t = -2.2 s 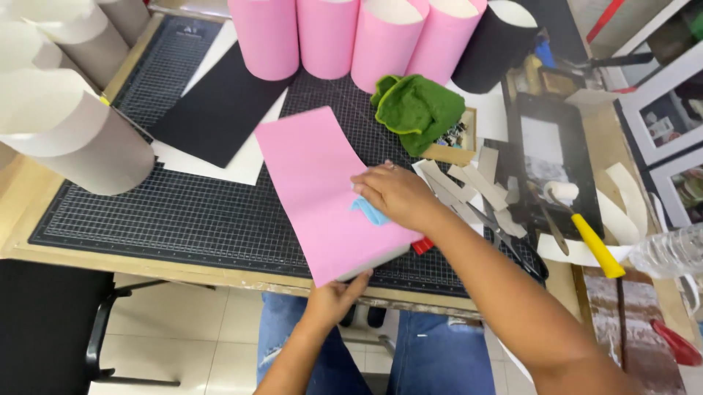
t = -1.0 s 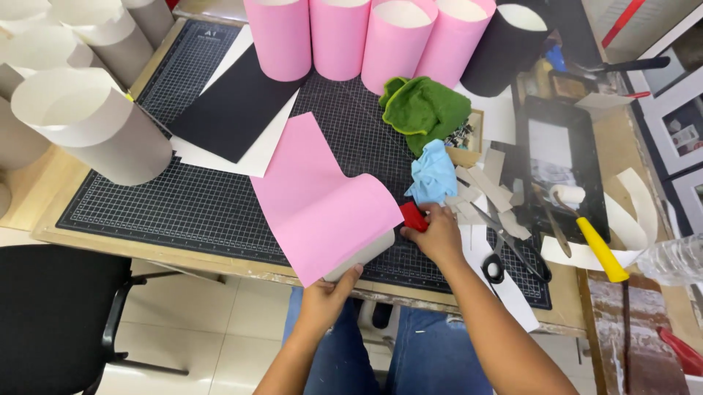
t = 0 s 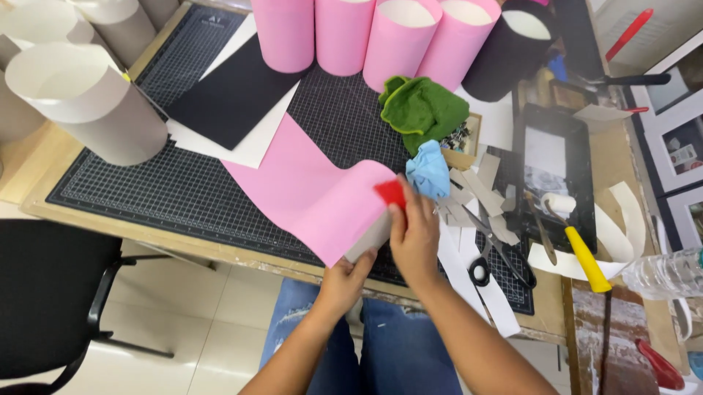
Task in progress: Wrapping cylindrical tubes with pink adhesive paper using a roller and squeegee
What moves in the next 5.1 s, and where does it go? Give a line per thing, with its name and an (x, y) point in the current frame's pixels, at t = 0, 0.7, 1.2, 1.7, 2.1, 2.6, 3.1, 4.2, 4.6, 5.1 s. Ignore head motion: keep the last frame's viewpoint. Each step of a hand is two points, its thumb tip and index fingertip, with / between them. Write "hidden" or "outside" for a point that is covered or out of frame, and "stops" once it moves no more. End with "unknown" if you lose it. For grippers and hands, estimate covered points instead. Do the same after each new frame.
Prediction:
pink adhesive paper sheet: (316, 192) (314, 179) (297, 182) (327, 179) (322, 174) (328, 180) (330, 168) (331, 160) stops
grey cardboard tube: (370, 237) (365, 229) (354, 228) (376, 230) (367, 223) (367, 245) (370, 230) (355, 230) (352, 228) (345, 230)
red squeegee: (390, 193) (373, 160) (315, 153) (391, 147) (389, 142) (361, 157) (374, 152) (339, 156) (323, 163) (311, 168)
left hand: (378, 246)/(374, 241) (376, 229)/(383, 223) (359, 238)/(369, 210) (374, 243)/(374, 249) (362, 239)/(366, 232) (373, 246)/(374, 235) (362, 241)/(360, 230) (360, 233)/(358, 214) (360, 233)/(357, 214) (364, 232)/(363, 212)
right hand: (391, 209)/(397, 183) (381, 208)/(380, 181) (359, 207)/(361, 176) (395, 202)/(392, 170) (405, 194)/(393, 173) (404, 209)/(374, 184) (401, 196)/(377, 190) (375, 195)/(356, 192) (366, 202)/(346, 200) (357, 203)/(339, 202)

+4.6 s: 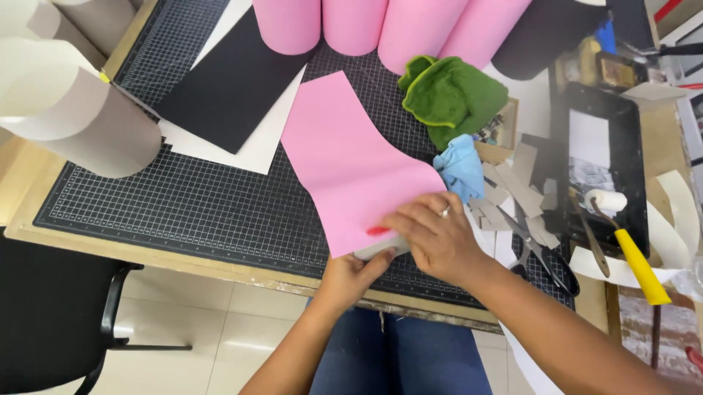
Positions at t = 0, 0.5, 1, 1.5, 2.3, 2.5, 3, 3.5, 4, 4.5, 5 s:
pink adhesive paper sheet: (354, 167) (358, 165) (360, 164) (358, 161) (352, 172) (353, 173) (348, 177) (349, 181) (347, 188) stops
grey cardboard tube: (382, 247) (374, 250) (378, 243) (382, 237) (420, 211) (422, 212) (394, 238) (406, 228) (405, 236) stops
red squeegee: (379, 230) (370, 240) (362, 251) (383, 211) (381, 240) (382, 241) (405, 208) (442, 176) (438, 192) (442, 186) (446, 185)
left hand: (393, 255)/(386, 230) (397, 253)/(393, 228) (391, 251)/(387, 227) (402, 244)/(396, 234) (399, 254)/(389, 271) (401, 255)/(403, 262) (400, 255)/(408, 249) (398, 251)/(401, 243) (402, 255)/(407, 252) (406, 255)/(397, 273) (404, 256)/(409, 268)
right hand: (405, 229)/(381, 227) (395, 232)/(373, 229) (384, 237)/(366, 236) (399, 223)/(387, 200) (414, 246)/(391, 223) (415, 245)/(391, 222) (422, 221)/(415, 197) (447, 193)/(450, 166) (446, 201)/(447, 178) (450, 200)/(449, 177) (451, 197)/(454, 173)

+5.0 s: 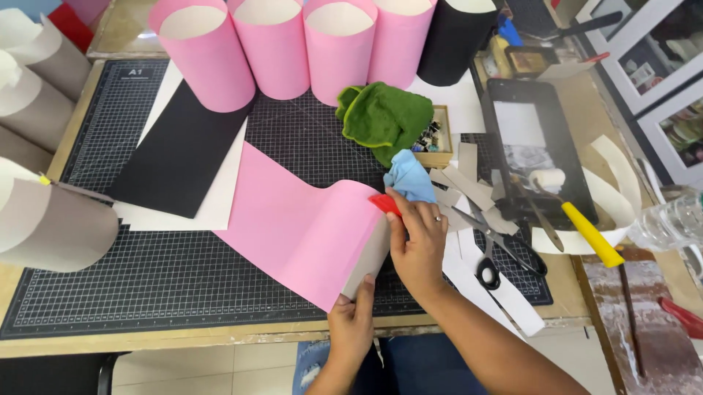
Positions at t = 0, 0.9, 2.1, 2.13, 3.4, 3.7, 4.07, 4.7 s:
pink adhesive paper sheet: (298, 225) (302, 202) (307, 201) stops
grey cardboard tube: (369, 255) (354, 257) (356, 261) (356, 261) (362, 269) (361, 270) stops
red squeegee: (384, 203) (379, 229) (386, 231) (386, 232) (373, 226) (362, 232) (360, 237) (352, 245)
left hand: (369, 278)/(377, 287) (342, 267)/(332, 248) (346, 269)/(343, 256) (346, 270)/(345, 259) (354, 280)/(351, 287) (354, 278)/(353, 275) (355, 278)/(354, 270) (356, 277)/(344, 292)
right hand: (392, 213)/(388, 191) (396, 222)/(380, 220) (405, 225)/(387, 221) (406, 225)/(388, 223) (396, 225)/(371, 216) (387, 229)/(361, 223) (387, 231)/(359, 226) (379, 237)/(350, 236)

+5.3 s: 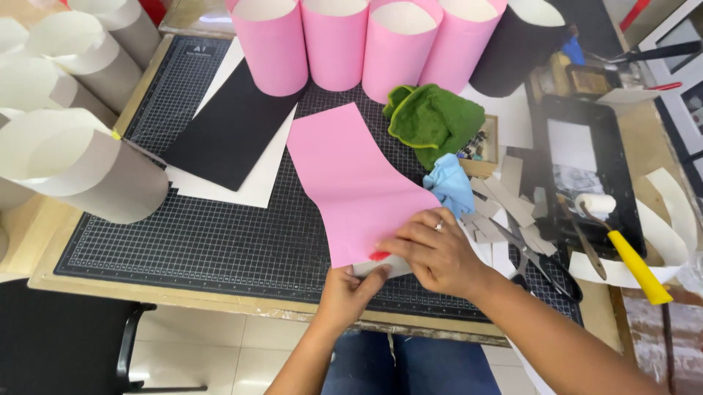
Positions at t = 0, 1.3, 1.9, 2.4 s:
pink adhesive paper sheet: (354, 184) (370, 186) (374, 189) (368, 202)
grey cardboard tube: (381, 267) (392, 273) (395, 287) (390, 287)
red squeegee: (379, 256) (376, 229) (381, 203) (387, 230)
left hand: (386, 268)/(378, 273) (393, 281)/(391, 257) (384, 295)/(383, 280) (382, 299)/(379, 277)
right hand: (412, 239)/(379, 236) (396, 231)/(372, 217) (396, 210)/(373, 188) (410, 235)/(381, 217)

